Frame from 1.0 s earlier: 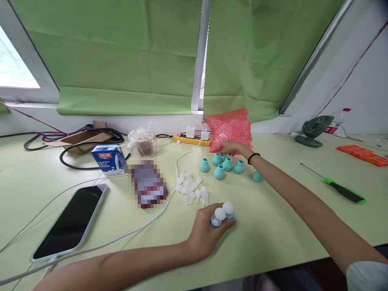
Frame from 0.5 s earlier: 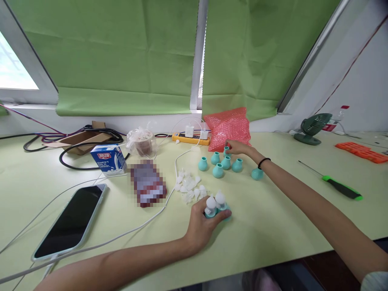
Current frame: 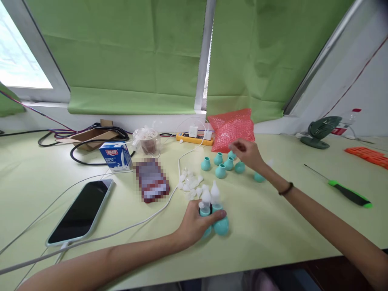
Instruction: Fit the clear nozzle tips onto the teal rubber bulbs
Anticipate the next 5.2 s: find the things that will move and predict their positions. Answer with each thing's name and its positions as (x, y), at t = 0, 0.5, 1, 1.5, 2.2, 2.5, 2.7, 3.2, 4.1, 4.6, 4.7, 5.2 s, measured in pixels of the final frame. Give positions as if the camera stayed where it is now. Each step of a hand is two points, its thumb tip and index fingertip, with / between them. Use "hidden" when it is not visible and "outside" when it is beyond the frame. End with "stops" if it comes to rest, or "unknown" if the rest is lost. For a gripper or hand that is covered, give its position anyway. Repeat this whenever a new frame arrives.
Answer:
teal rubber bulb: (221, 224) (203, 251) (198, 229) (197, 247) (199, 225) (201, 234) (202, 221) (197, 216) (198, 219) (198, 219) (197, 218) (197, 215)
teal rubber bulb: (206, 226) (187, 246) (183, 227) (183, 237) (183, 225) (184, 232) (185, 225) (183, 222) (184, 226) (184, 225) (183, 224) (182, 220)
clear plastic nozzle tube: (216, 202) (208, 220) (203, 202) (209, 222) (197, 199) (202, 207) (205, 198) (198, 194) stops
clear plastic nozzle tube: (206, 205) (195, 220) (191, 204) (196, 216) (188, 201) (191, 206) (186, 200) (186, 197) (189, 200) (189, 200) (189, 199) (187, 196)
white nozzle tip: (215, 191) (210, 209) (211, 185) (213, 184) hidden hidden hidden hidden hidden hidden hidden hidden
white nozzle tip: (206, 196) (200, 210) (195, 195) (202, 208) (207, 179) hidden hidden hidden hidden hidden hidden hidden
left hand: (226, 213)/(217, 220) (215, 239)/(199, 238) (204, 215)/(206, 214) (208, 235)/(208, 235) (198, 212)/(206, 211) (207, 223)/(211, 217) (203, 210)/(209, 209) (201, 205)/(202, 198) (203, 208)/(202, 206) (203, 209)/(202, 208) (202, 208)/(203, 208) (200, 204)/(203, 205)
right hand: (228, 151)/(227, 157) (204, 193)/(211, 210) (210, 177)/(220, 185) (203, 195)/(208, 215) (207, 177)/(211, 179) (202, 202)/(198, 199) (205, 195)/(201, 195) (206, 204)/(201, 193) (208, 201)/(205, 202) (209, 201)/(207, 203) (209, 199)/(207, 201) (210, 199)/(206, 190)

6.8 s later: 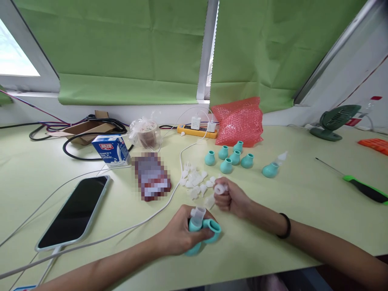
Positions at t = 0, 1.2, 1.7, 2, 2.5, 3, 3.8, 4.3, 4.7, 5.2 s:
teal rubber bulb: (212, 231) (240, 170) stops
teal rubber bulb: (193, 240) (191, 235) (205, 221) (197, 227) (197, 232) (197, 230) (196, 228) (196, 229) (200, 227) (205, 235)
clear plastic nozzle tube: (219, 189) (212, 197) stops
clear plastic nozzle tube: (198, 215) (195, 208) (202, 194) (200, 198) (203, 201) (202, 200) (201, 198) (202, 200) (202, 197) (216, 215)
left hand: (217, 228)/(216, 226) (211, 220)/(206, 222) (206, 209)/(207, 201) (205, 204)/(205, 204) (208, 210)/(205, 210) (208, 207)/(205, 210) (205, 204)/(202, 208) (206, 208)/(203, 211) (208, 208)/(203, 221) (219, 231)/(211, 233)
right hand: (214, 184)/(225, 194) (239, 168)/(242, 167) (238, 159)/(241, 161) (213, 210)/(210, 196) (212, 205)/(208, 204) (214, 207)/(209, 208) (213, 199)/(213, 202) (213, 200)/(211, 201) (214, 187)/(212, 184) (207, 212)/(223, 221)

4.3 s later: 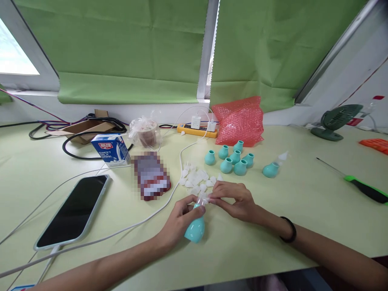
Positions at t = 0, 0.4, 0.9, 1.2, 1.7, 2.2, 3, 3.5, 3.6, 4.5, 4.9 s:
teal rubber bulb: (195, 230) (200, 227) (204, 236) (206, 236) (202, 213) (204, 213) (204, 207) (233, 196) (255, 183) (258, 181) (258, 181)
clear plastic nozzle tube: (202, 200) (202, 197) (216, 215) (224, 198) (218, 173) (229, 204) (229, 204) (229, 204) (229, 204) hidden hidden
left hand: (206, 208)/(203, 211) (208, 208)/(203, 221) (218, 231)/(210, 233) (218, 234)/(216, 239) (211, 216)/(213, 200) (210, 217)/(215, 204) (209, 213)/(213, 197) (211, 226)/(212, 201) (208, 223)/(213, 204) (233, 238)/(229, 227) (224, 211)/(223, 212)
right hand: (213, 200)/(211, 201) (214, 186)/(212, 184) (207, 212)/(223, 221) (212, 189)/(226, 200) (214, 176)/(216, 167) unknown

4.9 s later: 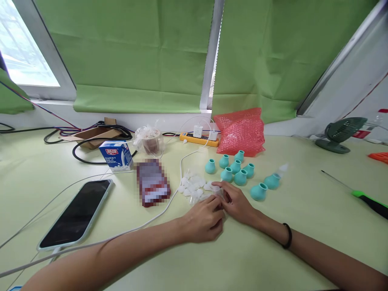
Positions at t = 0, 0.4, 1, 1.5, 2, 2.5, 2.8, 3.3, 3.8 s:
clear plastic nozzle tube: hidden (221, 195) (217, 208) (217, 216) (215, 216) (209, 204) (210, 203) (212, 210) (212, 216)
left hand: (222, 222)/(221, 223) (219, 230)/(218, 231) (219, 215)/(217, 213) (223, 227)/(223, 215) (226, 227)/(223, 218) (216, 205)/(211, 204) (215, 205)/(210, 203) (220, 239)/(224, 231) (214, 223)/(216, 218)
right hand: (217, 195)/(211, 186) (216, 199)/(221, 196) (220, 215)/(223, 208) (215, 199)/(207, 199) (211, 210)/(204, 198) (214, 213)/(209, 196) (214, 211)/(211, 202) (215, 198)/(206, 195) (211, 200)/(209, 201)

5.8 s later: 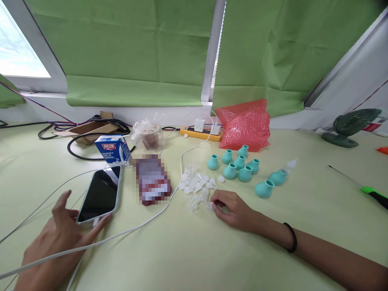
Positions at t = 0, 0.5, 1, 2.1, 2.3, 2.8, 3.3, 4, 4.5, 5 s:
smartphone in light blue case: (100, 195) (109, 193) stops

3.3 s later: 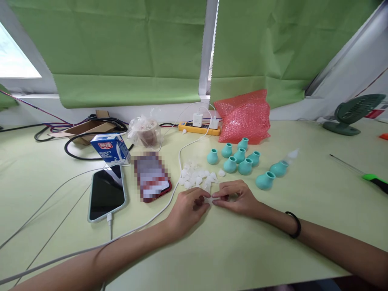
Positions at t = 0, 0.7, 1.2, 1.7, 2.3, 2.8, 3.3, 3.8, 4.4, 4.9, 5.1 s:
clear plastic nozzle tube: (210, 200) (210, 200) (211, 201) (211, 200) (211, 201) (210, 201) (212, 202) (219, 209) (213, 199) stops
left hand: (206, 204)/(211, 200) (207, 204)/(211, 199) (207, 204)/(213, 200) (206, 205)/(213, 199) (207, 205)/(211, 199) (207, 205)/(213, 200) (207, 205)/(211, 197) (213, 211)/(215, 196) (207, 204)/(209, 195) (206, 209)/(213, 193) (210, 207)/(213, 194)
right hand: (215, 202)/(212, 199) (215, 201)/(211, 198) (215, 201)/(211, 197) (215, 202)/(212, 198) (217, 203)/(213, 200) (216, 203)/(215, 206) (215, 206)/(217, 207) (226, 189)/(247, 202) (212, 202)/(216, 198) (213, 204)/(212, 196) (214, 204)/(213, 196)

